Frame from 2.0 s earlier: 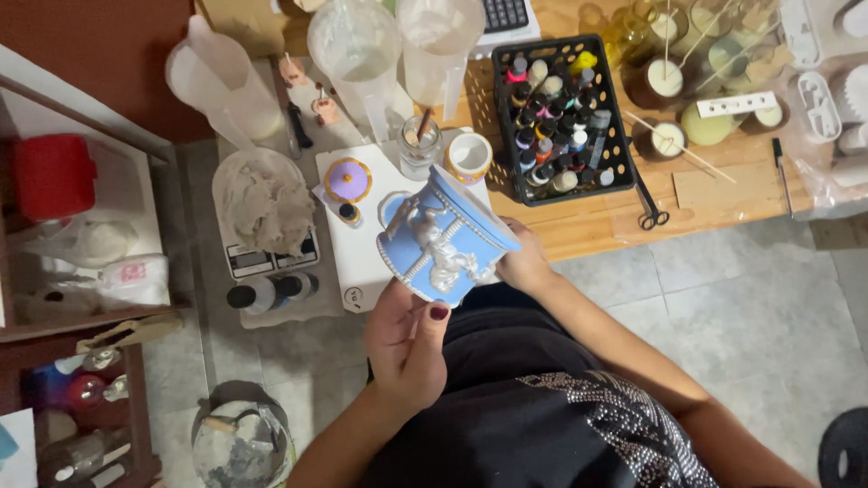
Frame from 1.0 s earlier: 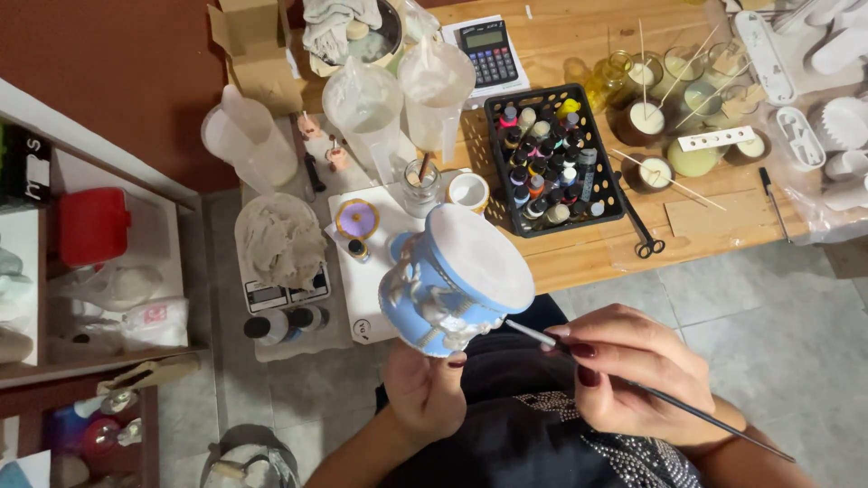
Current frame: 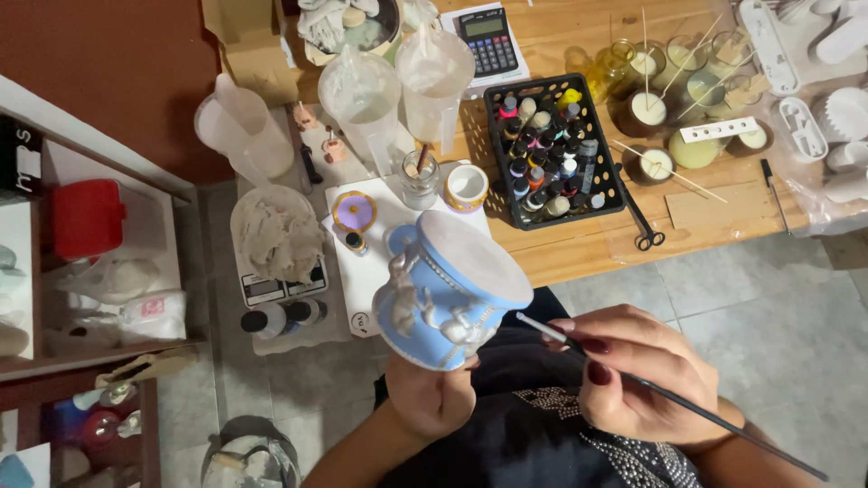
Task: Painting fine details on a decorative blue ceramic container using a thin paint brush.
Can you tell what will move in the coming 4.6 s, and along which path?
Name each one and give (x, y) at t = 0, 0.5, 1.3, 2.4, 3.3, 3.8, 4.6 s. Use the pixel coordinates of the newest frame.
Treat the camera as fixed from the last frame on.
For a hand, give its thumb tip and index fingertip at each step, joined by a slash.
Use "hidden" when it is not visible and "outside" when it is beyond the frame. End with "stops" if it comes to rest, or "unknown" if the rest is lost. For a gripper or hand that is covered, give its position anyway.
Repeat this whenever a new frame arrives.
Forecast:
blue ceramic container with silver horses: (450, 290) (444, 291) (444, 291) (429, 276) (428, 277) (447, 266) (454, 275)
thin black paint brush: (667, 394) (638, 393) (635, 396) (602, 389) (599, 388) (648, 372) (643, 383)
left hand: (457, 356)/(472, 353) (460, 351)/(472, 348) (460, 351)/(473, 348) (453, 334)/(459, 319) (452, 336)/(459, 321) (435, 335)/(434, 301) (441, 352)/(442, 322)
right hand: (593, 360)/(606, 338) (564, 350)/(572, 328) (559, 350)/(565, 329) (537, 345)/(546, 329) (532, 342)/(539, 325) (591, 336)/(601, 324) (577, 350)/(586, 337)

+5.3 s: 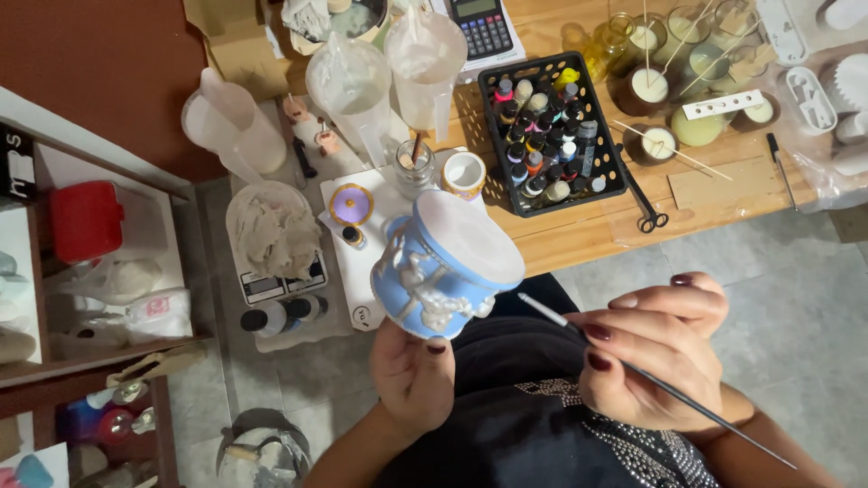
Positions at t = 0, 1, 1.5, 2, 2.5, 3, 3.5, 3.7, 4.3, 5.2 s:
blue ceramic container with silver horses: (445, 264) (475, 259) (475, 259) (465, 253) (489, 307) (484, 290) (464, 282) (469, 282) (465, 280) (459, 281)
thin black paint brush: (655, 381) (650, 339) (662, 351) (694, 207) (517, 255) (591, 283) (705, 327) (695, 325) (690, 358) (689, 361)
left hand: (435, 340)/(429, 302) (445, 318)/(446, 261) (447, 319)/(448, 268) (425, 269)/(446, 244) (461, 328)/(488, 289) (489, 351)/(474, 252) (496, 366)/(478, 244) (498, 360)/(483, 248) (499, 351)/(489, 246) (491, 332)/(493, 249)
right hand: (588, 337)/(598, 328) (576, 309)/(573, 296) (584, 316)/(586, 302) (641, 218)/(623, 214) (531, 322)/(470, 235) (553, 323)/(553, 211) (656, 349)/(640, 330) (609, 344)/(628, 317) (564, 351)/(624, 330) (558, 352)/(613, 332)

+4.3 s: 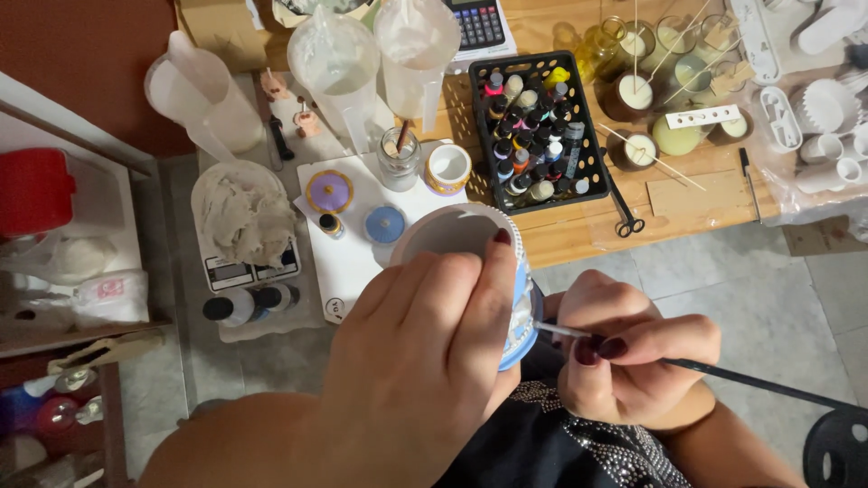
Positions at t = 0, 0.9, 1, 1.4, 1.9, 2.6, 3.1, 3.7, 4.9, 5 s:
blue ceramic container with silver horses: (475, 278) (470, 279) (471, 279) (504, 305) (501, 302) (495, 297) (486, 289) (481, 284) (470, 272) (470, 275)
thin black paint brush: (703, 367) (699, 369) (700, 371) (693, 277) (645, 277) (656, 301) (701, 352) (696, 398) (673, 402) (673, 402)
left hand: (504, 353)/(509, 243) (498, 333)/(514, 247) (497, 329)/(512, 246) (518, 374)/(518, 259) (517, 361)/(509, 243) (510, 360)/(502, 236) (502, 350)/(503, 242) (503, 349)/(517, 243) (505, 329)/(521, 249) (502, 331)/(522, 250)
right hand: (570, 355)/(635, 336) (562, 356)/(622, 338) (566, 355)/(624, 336) (631, 321)/(639, 306) (612, 302)/(599, 299) (610, 323)/(606, 312) (640, 359)/(643, 335) (591, 369)/(638, 344) (560, 359)/(608, 340) (560, 359)/(611, 341)

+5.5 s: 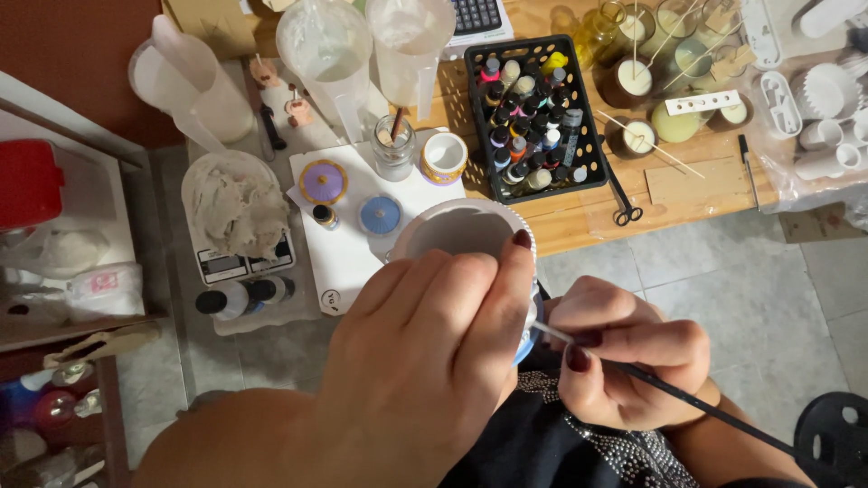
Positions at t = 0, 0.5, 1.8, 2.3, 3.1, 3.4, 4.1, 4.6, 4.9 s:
blue ceramic container with silver horses: (469, 270) (469, 270) (491, 291) (493, 288) (490, 285) (489, 283) stops
thin black paint brush: (682, 394) (680, 398) (700, 395) (698, 400) (696, 397) (694, 397) (659, 403) stops
left hand: (502, 328)/(523, 246) (498, 333)/(524, 247) (501, 356)/(496, 246) (505, 355)/(504, 249) (503, 345)/(508, 246) (504, 348)/(510, 245) (504, 354)/(503, 235) (508, 347)/(507, 234) (512, 347)/(507, 236)
right hand: (562, 358)/(615, 339) (563, 361)/(609, 339) (576, 359)/(629, 338) (567, 357)/(614, 336) (565, 362)/(601, 341) (564, 361)/(589, 349) (543, 351)/(570, 338) stops

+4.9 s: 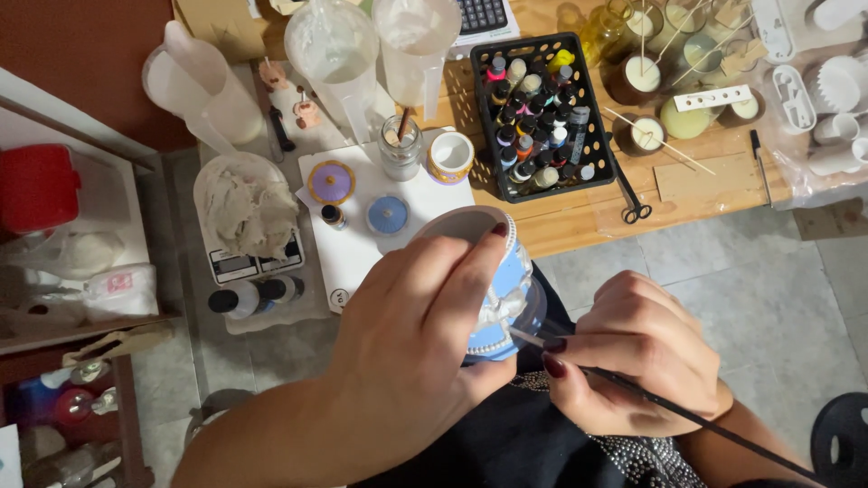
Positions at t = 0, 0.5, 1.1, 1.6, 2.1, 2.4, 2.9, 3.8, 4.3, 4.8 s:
blue ceramic container with silver horses: (483, 281) (483, 281) (483, 281) (473, 261) (417, 262) (416, 254) (422, 254) (447, 270) stops
thin black paint brush: (665, 404) (671, 403) (684, 395) (715, 385) (504, 235) (489, 247) (493, 247) (657, 414) (666, 419) (657, 417)
left hand: (513, 347)/(504, 237) (506, 347)/(506, 234) (502, 356)/(514, 246) (510, 306)/(525, 314) (444, 302)/(431, 275) (446, 299)/(426, 261) (452, 295)/(432, 256) (475, 329)/(483, 332) stops
right hand: (547, 354)/(571, 345) (549, 358)/(575, 346) (564, 341)/(594, 334) (618, 351)/(643, 335) (487, 247)/(485, 242) (464, 262)/(464, 254) (467, 264)/(462, 252) (578, 370)/(615, 373) (571, 365)/(592, 377) (569, 362)/(588, 377)

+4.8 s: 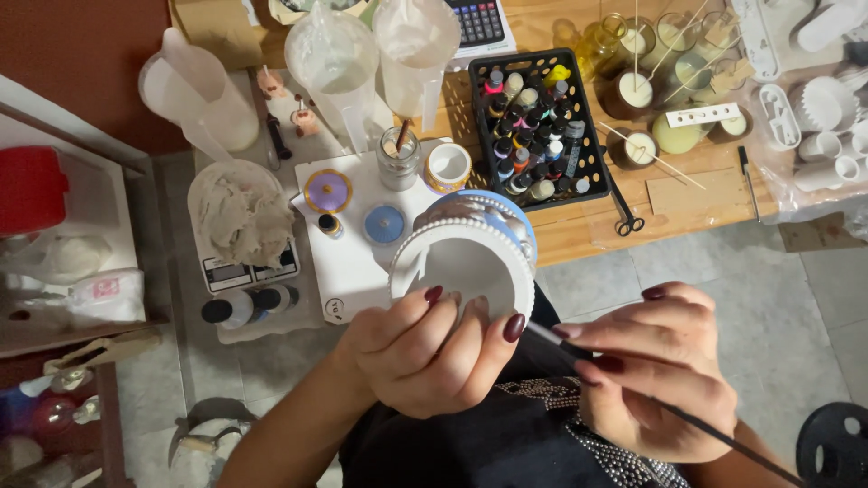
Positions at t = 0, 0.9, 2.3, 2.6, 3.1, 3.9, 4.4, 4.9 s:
blue ceramic container with silver horses: (464, 262) (470, 265) (430, 265) (428, 265) (429, 269) (456, 290) (462, 303) (465, 305)
thin black paint brush: (665, 405) (687, 409) (492, 238) (475, 244) (515, 274) (699, 412) (701, 427) (708, 427)
left hand: (485, 320)/(495, 323) (486, 312)/(495, 332) (451, 313)/(386, 252) (447, 309)/(387, 250) (447, 308)/(389, 250) (482, 327)/(445, 344) (462, 358)/(458, 372) (463, 360)/(462, 377)
right hand: (578, 353)/(598, 367) (595, 352)/(639, 361) (478, 255)/(477, 246) (465, 266)/(464, 255) (462, 264)/(459, 252) (625, 379)/(670, 381) (605, 391)/(649, 390) (608, 393)/(651, 389)

